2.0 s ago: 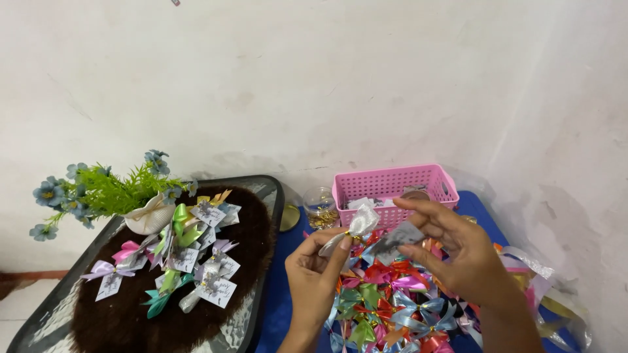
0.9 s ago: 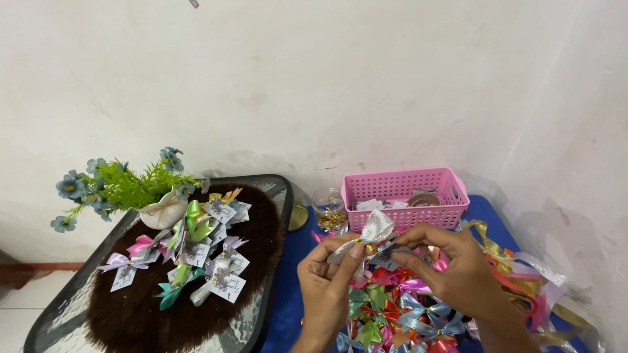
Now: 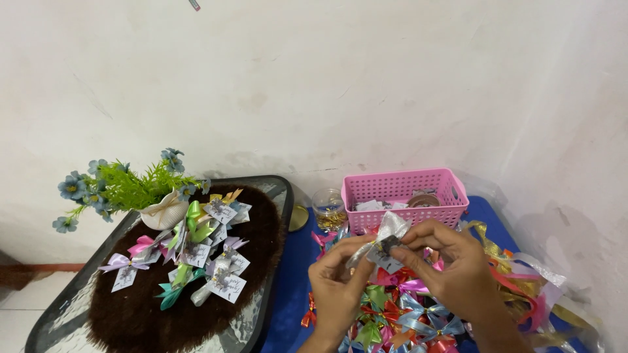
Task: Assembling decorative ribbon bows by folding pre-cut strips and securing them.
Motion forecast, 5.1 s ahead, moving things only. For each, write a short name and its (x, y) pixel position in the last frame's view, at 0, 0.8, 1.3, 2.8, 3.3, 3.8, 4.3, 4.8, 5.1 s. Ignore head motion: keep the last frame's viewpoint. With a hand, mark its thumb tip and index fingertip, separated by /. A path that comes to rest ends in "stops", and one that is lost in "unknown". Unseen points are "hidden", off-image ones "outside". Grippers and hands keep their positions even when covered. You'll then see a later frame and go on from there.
white-silver ribbon bow: (381, 237) (378, 244) (375, 254) (376, 255) (373, 254) (386, 246) (382, 254) (372, 242) (376, 240)
small printed paper tag: (387, 255) (394, 259) (397, 267) (392, 264) (386, 264) (388, 266) (398, 274) (381, 269) (382, 258)
left hand: (376, 254)/(377, 245) (375, 253)/(376, 248) (386, 254)/(389, 250) (385, 254)/(387, 255) (382, 254)/(382, 257) (389, 254)/(384, 238) (390, 257)/(385, 252) (371, 245)/(372, 249) (373, 243)/(372, 246)
right hand: (395, 255)/(402, 246) (391, 264)/(385, 222) (398, 255)/(385, 252) (391, 249)/(380, 240) (391, 243)/(389, 246) (400, 246)/(396, 240) (393, 238)/(389, 230) (391, 246)/(379, 222) (392, 248)/(391, 249)

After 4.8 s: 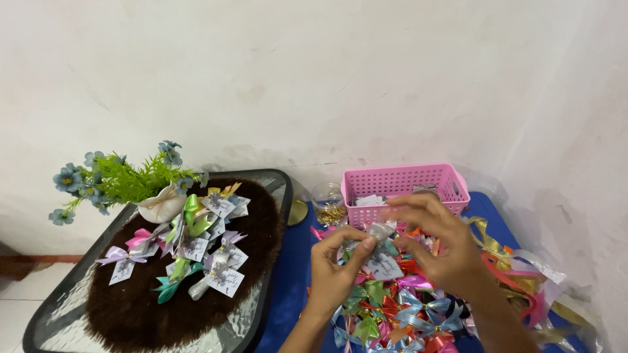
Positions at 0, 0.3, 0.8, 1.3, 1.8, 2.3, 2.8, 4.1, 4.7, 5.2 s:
white-silver ribbon bow: (374, 236) (378, 234) (381, 237) (385, 238) (393, 242) (393, 242) (385, 231) (185, 222) (181, 230) (181, 230)
small printed paper tag: (383, 263) (384, 252) (390, 264) (398, 259) (395, 267) (400, 261) (393, 257) (187, 249) (186, 241) (186, 241)
left hand: (373, 239)/(374, 242) (375, 237)/(374, 240) (383, 240)/(380, 248) (383, 247)/(382, 236) (381, 243)/(382, 248) (385, 245)/(387, 246) (373, 237)/(375, 240) (370, 261)/(377, 259) (347, 248)/(353, 246) (347, 229)/(352, 225)
right hand: (393, 240)/(381, 215) (393, 242)/(393, 243) (395, 238)/(400, 242) (394, 238)/(395, 238) (393, 254)/(381, 233) (390, 243)/(391, 239) (399, 240)/(395, 195) (192, 228)/(201, 202) (409, 195)/(410, 179) (499, 239)/(506, 226)

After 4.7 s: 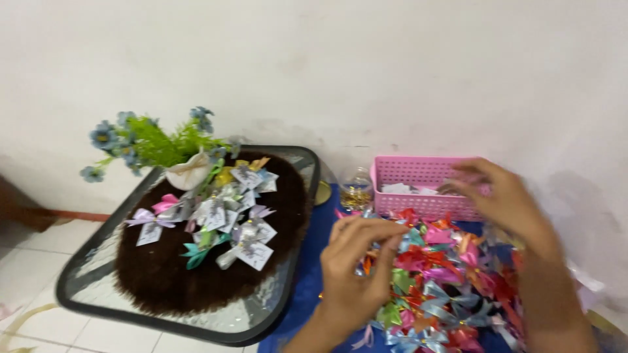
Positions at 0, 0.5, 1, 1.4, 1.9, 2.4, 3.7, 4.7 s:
red ribbon bow: hidden hidden (430, 251) (440, 251) (452, 268) (436, 269) (440, 251) (469, 252)
left hand: (398, 235)/(405, 234) (396, 216)/(400, 212) (397, 219)/(404, 216) (457, 262)/(443, 216) (464, 272)/(459, 262) (450, 257)/(444, 262) (434, 235)/(437, 231) (441, 259)/(453, 248)
right hand: (449, 186)/(450, 169) (534, 240)/(542, 227) (438, 256)/(443, 250) (462, 263)/(453, 249) (483, 279)/(471, 267) (466, 268)/(461, 265) (447, 250)/(459, 220) (448, 261)/(465, 216)

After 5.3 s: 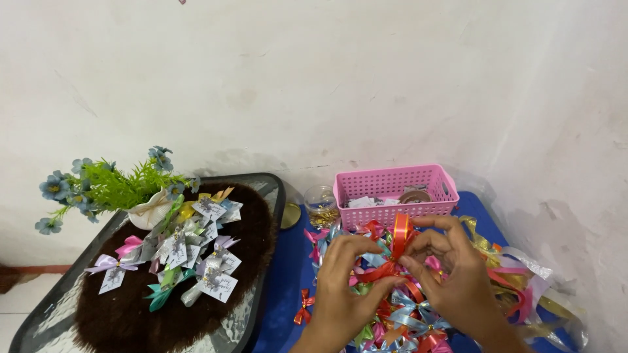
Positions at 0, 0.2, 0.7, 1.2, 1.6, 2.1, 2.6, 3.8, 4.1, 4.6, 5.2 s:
red ribbon bow: (394, 261) (399, 257) (389, 252) (395, 249) (389, 250) (395, 258) (393, 246) (363, 237) (367, 237) (364, 238) (350, 229)
small printed paper tag: hidden hidden hidden hidden hidden hidden hidden hidden hidden (387, 197) (402, 217)
left hand: (405, 279)/(380, 253) (400, 272)/(388, 258) (387, 260)/(386, 265) (387, 254)/(386, 252) (386, 255)/(383, 258) (390, 266)/(389, 272) (386, 251)/(387, 253) (354, 244)/(354, 252) (359, 245)/(358, 254) (356, 245)/(353, 255) (340, 237)/(341, 245)
right hand: (401, 262)/(413, 225) (401, 264)/(416, 224) (400, 261)/(411, 228) (404, 257)/(421, 226) (400, 261)/(415, 221) (407, 259)/(422, 218) (403, 260)/(418, 216) (407, 204)/(404, 204) (391, 200)/(398, 197) (392, 198)/(399, 200) (408, 224)/(398, 211)

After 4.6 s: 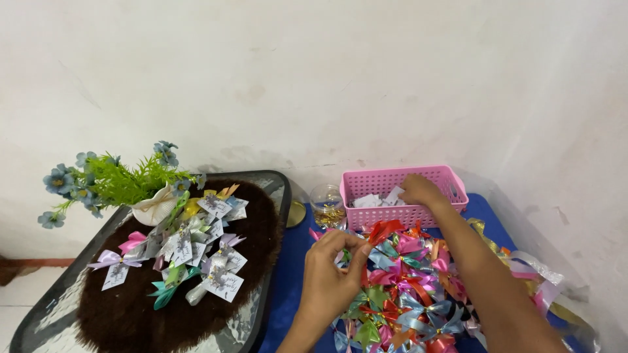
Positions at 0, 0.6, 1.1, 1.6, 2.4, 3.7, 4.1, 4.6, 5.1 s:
red ribbon bow: (378, 237) (364, 228) (362, 237) (373, 243) (378, 245) (385, 243) (386, 241) (380, 237) (382, 247)
small printed paper tag: (394, 195) (417, 217) (404, 252) (400, 259) (406, 260) (400, 250) (394, 250) (392, 254) hidden
left hand: (370, 245)/(366, 255) (354, 236)/(355, 245) (357, 242)/(356, 252) (368, 247)/(363, 258) (372, 250)/(370, 257) (377, 251)/(382, 252) (378, 253)/(385, 253) (373, 249)/(378, 246) (379, 261)/(385, 261)
right hand: (399, 196)/(407, 198) (423, 224)/(413, 210) (409, 254)/(408, 230) (408, 256)/(405, 241) (412, 258)/(408, 241) (399, 254)/(403, 238) (391, 252)/(395, 240) (390, 249)/(394, 222) (402, 255)/(384, 260)

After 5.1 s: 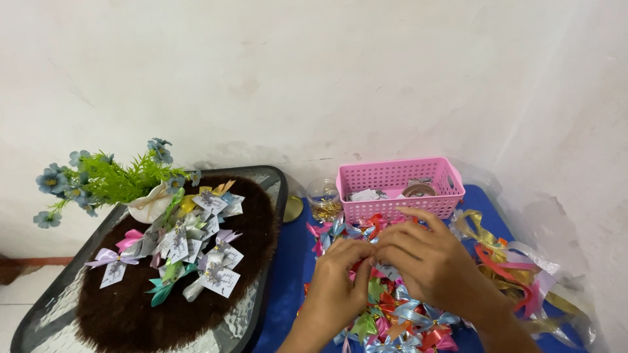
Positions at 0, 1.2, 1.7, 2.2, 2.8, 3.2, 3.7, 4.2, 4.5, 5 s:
red ribbon bow: (376, 245) (388, 235) (386, 239) (381, 267) (394, 254) (372, 224) (388, 225) (385, 228) (384, 231) (378, 212)
small printed paper tag: hidden (394, 256) (394, 255) (402, 273) (400, 266) (384, 245) (386, 246) (386, 249) (385, 250) (382, 230)
left hand: (373, 259)/(378, 258) (378, 242)/(383, 234) (390, 248)/(385, 234) (399, 271)/(399, 269) (391, 260)/(380, 252) (368, 232)/(360, 230) (377, 236)/(376, 234) (378, 238)/(379, 236) (376, 236)/(375, 237) (362, 228)/(357, 214)
right hand: (395, 253)/(377, 259) (394, 234)/(396, 234) (395, 232)/(396, 233) (402, 255)/(399, 253) (387, 253)/(396, 250) (391, 227)/(372, 216) (389, 232)/(388, 230) (385, 233)/(386, 231) (383, 233)/(382, 230) (386, 231)/(382, 215)

